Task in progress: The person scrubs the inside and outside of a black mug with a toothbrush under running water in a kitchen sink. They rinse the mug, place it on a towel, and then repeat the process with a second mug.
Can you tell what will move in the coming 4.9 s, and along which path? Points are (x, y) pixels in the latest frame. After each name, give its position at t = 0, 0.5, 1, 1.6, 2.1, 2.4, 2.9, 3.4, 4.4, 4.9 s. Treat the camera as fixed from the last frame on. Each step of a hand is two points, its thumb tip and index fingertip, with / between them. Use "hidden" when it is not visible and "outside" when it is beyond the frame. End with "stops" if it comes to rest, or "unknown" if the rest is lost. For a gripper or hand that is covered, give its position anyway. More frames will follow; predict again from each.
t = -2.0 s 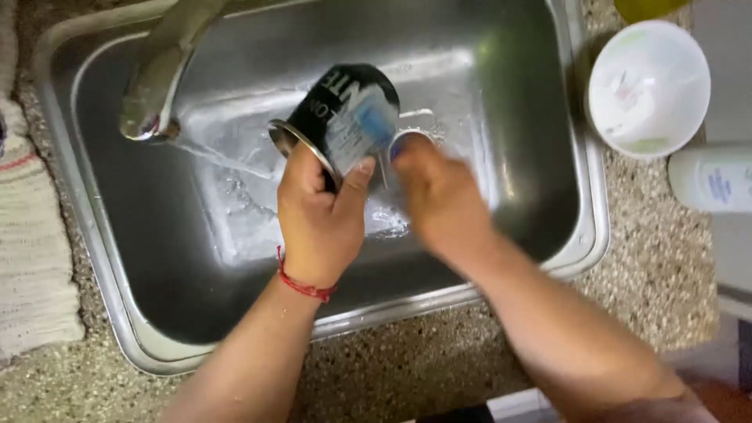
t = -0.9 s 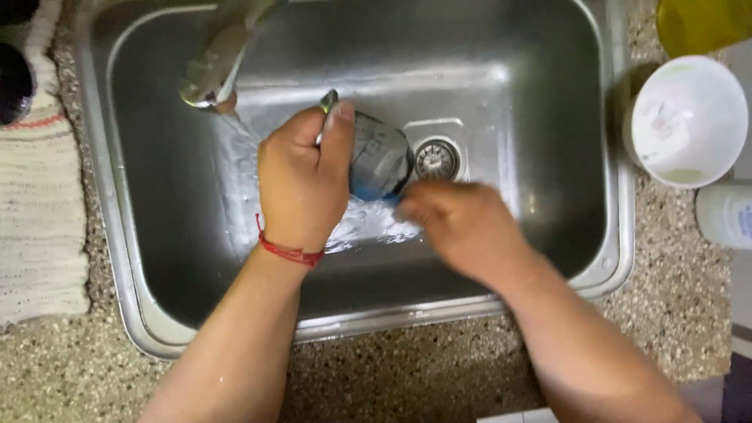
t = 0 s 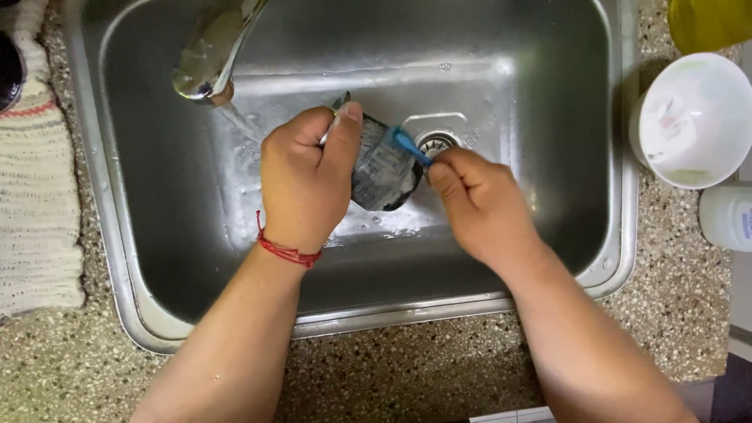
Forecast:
black mug with white lettering and steel rim: (376, 162) (375, 158) (378, 161) (381, 158) (376, 152) (377, 163) (385, 166) (389, 168) (392, 164) (392, 161)
blue and yellow toothbrush: (424, 161) (401, 199) (400, 199) (400, 196) (394, 203) (422, 171) (427, 164) (426, 166) (410, 185) (400, 191)
left hand: (346, 109)/(333, 172) (342, 105)/(329, 169) (350, 110)/(339, 159) (351, 110)/(320, 165) (346, 105)/(308, 161) (350, 111)/(310, 164) (359, 114)/(319, 165) (361, 118)/(329, 166) (375, 125)/(339, 172) (368, 123)/(355, 175)
right hand: (434, 161)/(426, 177) (407, 196)/(410, 213) (405, 210)/(403, 215) (407, 201)/(408, 203) (402, 210)/(404, 209) (432, 176)/(434, 189) (438, 171)/(437, 188) (438, 170)/(435, 194) (416, 191)/(432, 211) (411, 190)/(421, 207)

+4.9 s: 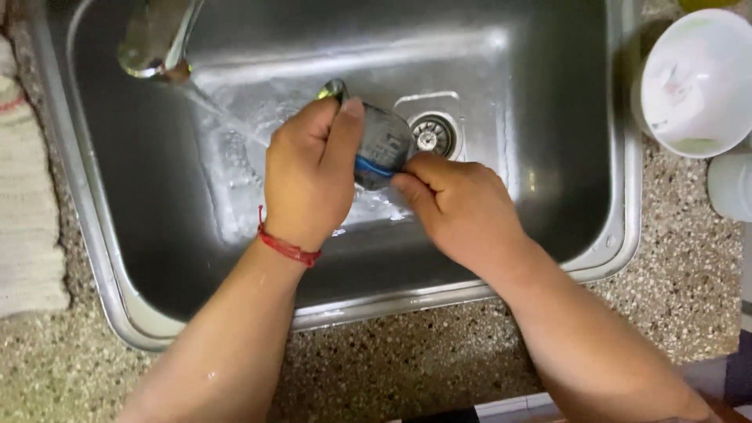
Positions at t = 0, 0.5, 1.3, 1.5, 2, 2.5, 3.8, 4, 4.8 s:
black mug with white lettering and steel rim: (376, 141) (382, 137) (380, 109) (390, 84) (373, 84) (372, 90) (380, 94) (381, 93) (353, 94)
blue and yellow toothbrush: (388, 174) (383, 183) (401, 154) (436, 124) (414, 129) (393, 160) (442, 117) (437, 124) (390, 162)
left hand: (348, 101)/(337, 157) (347, 104)/(340, 157) (342, 98)/(332, 140) (373, 134)/(377, 106) (374, 155)/(382, 107) (361, 158)/(363, 140) (385, 165)/(401, 130) (378, 175)/(393, 130) (349, 172)/(362, 129)
right hand: (399, 172)/(410, 190) (392, 183)/(408, 198) (411, 162)/(423, 180) (443, 130)/(449, 156) (414, 143)/(421, 158) (396, 163)/(399, 177) (457, 115)/(434, 146) (434, 129)/(430, 141) (398, 166)/(395, 179)

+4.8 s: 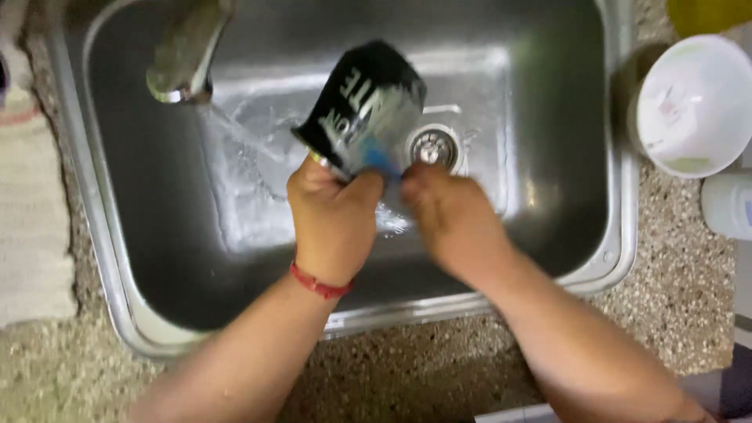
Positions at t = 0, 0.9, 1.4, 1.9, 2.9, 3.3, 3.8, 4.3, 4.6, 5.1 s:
black mug with white lettering and steel rim: (362, 112) (373, 115) (370, 115) (378, 120) (377, 119) (284, 108) (252, 135) (244, 150) (227, 126) (307, 130)
blue and yellow toothbrush: (397, 177) (427, 152) (398, 180) (409, 183) (424, 152) (499, 107) (479, 141) (317, 140) (323, 123) (388, 110)
left hand: (357, 186)/(371, 145) (382, 168)/(387, 154) (368, 160)/(371, 191) (381, 156)/(369, 191) (376, 164)/(361, 201) (300, 148)/(296, 120) (223, 161)/(201, 175) (196, 99)/(168, 140) (265, 152)/(155, 68) (312, 138)/(322, 125)
right hand: (405, 182)/(402, 194) (435, 167)/(423, 175) (405, 186)/(401, 213) (420, 182)/(412, 221) (440, 168)/(438, 200) (516, 103)/(468, 143) (440, 138)/(438, 158) (298, 107)/(266, 112) (295, 102)/(270, 81) (353, 108)/(344, 76)

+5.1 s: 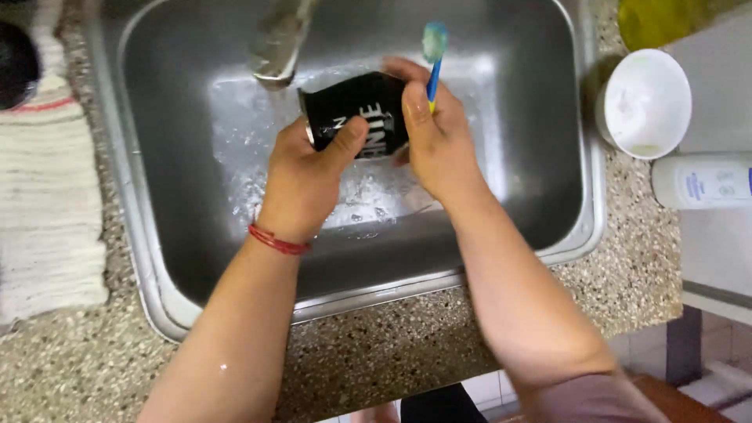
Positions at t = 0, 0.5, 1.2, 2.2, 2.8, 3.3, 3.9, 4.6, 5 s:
black mug with white lettering and steel rim: (356, 114) (355, 104) (351, 113) (359, 121) (376, 117) (370, 127) (356, 129) (361, 125) (350, 117)
blue and yellow toothbrush: (431, 96) (390, 130) (397, 125) (401, 124) (452, 97) (418, 126) (387, 144) (392, 136) (399, 138)
left hand: (360, 121)/(361, 113) (342, 119)/(352, 105) (339, 125)/(349, 105) (367, 134)/(372, 138) (368, 139)/(376, 139) (363, 136)/(372, 145) (317, 127)/(338, 125) (312, 129)/(345, 118) (302, 132)/(340, 114)
right hand: (414, 91)/(385, 70) (386, 131)/(394, 145) (399, 131)/(409, 145) (404, 121)/(405, 150) (464, 87)/(448, 137) (417, 129)/(439, 157) (391, 133)/(418, 159) (391, 127)/(418, 152) (400, 135)/(417, 149)

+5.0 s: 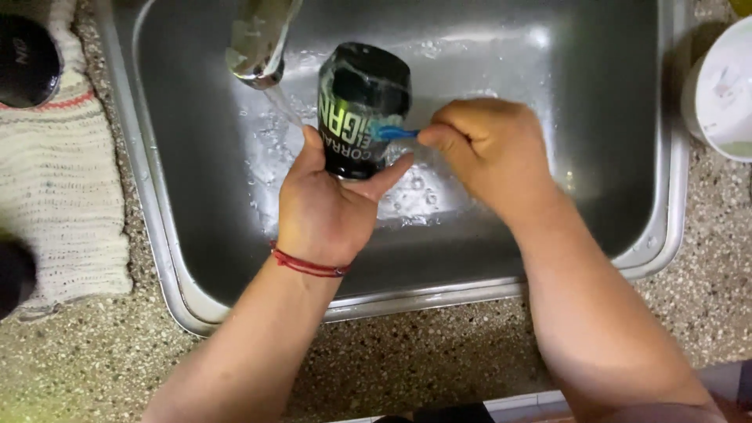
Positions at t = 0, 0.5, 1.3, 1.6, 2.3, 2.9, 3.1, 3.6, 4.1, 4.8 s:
black mug with white lettering and steel rim: (362, 109) (369, 115) (352, 123) (352, 122) (341, 120) (325, 121) (312, 117) (267, 121) (314, 138) (310, 137)
blue and yellow toothbrush: (415, 134) (423, 113) (400, 125) (385, 145) (389, 138) (386, 130) (370, 139) (399, 121) (386, 134) (400, 142)
left hand: (306, 128)/(352, 105) (312, 135)/(351, 110) (310, 140)/(327, 120) (317, 140)/(330, 119) (329, 135)/(341, 110) (335, 139)/(344, 117) (317, 129)/(335, 122) (221, 81)/(203, 162) (285, 87)/(249, 148) (244, 97)/(257, 137)
right hand: (415, 131)/(437, 146) (429, 108)/(445, 139) (402, 126)/(422, 147) (387, 140)/(412, 165) (387, 138)/(388, 154) (395, 135)/(404, 166) (380, 137)/(395, 174) (386, 128)/(406, 150) (374, 146)/(348, 119) (383, 142)/(354, 122)

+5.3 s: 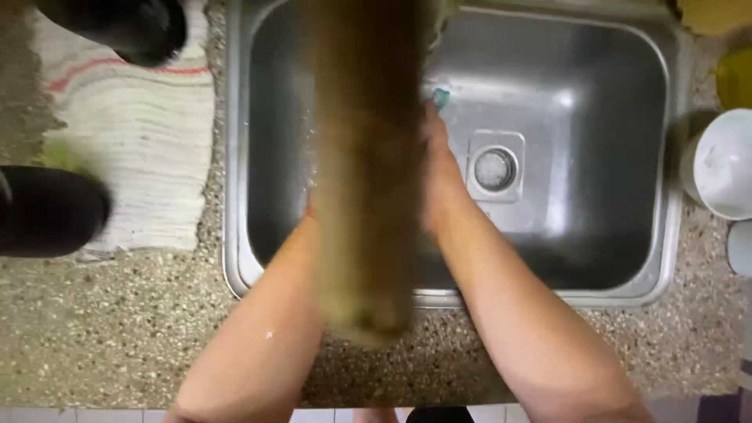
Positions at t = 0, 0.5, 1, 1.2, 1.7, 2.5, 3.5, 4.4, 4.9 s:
black mug with white lettering and steel rim: (397, 127) (387, 120) (399, 123) (425, 122) (468, 174) (454, 165) (451, 175) (449, 157) (452, 156)
blue and yellow toothbrush: (435, 110) (444, 124) (453, 123) (490, 127) (509, 163) (475, 183) (484, 170) (454, 186) (458, 179)
left hand: (424, 108)/(338, 22) (420, 123)/(376, 101) (398, 91)/(383, 67) (462, 147)/(422, 76) (486, 192)/(476, 148) (468, 189)/(460, 149) (465, 194)/(454, 163) (463, 197)/(433, 129) (442, 189)/(433, 106)
right hand: (429, 88)/(392, 125) (437, 99)/(402, 110) (442, 101)/(414, 89) (478, 104)/(448, 92) (518, 163)/(505, 167) (483, 186)/(481, 202) (490, 177)/(486, 192) (459, 190)/(460, 205) (465, 188)/(460, 201)

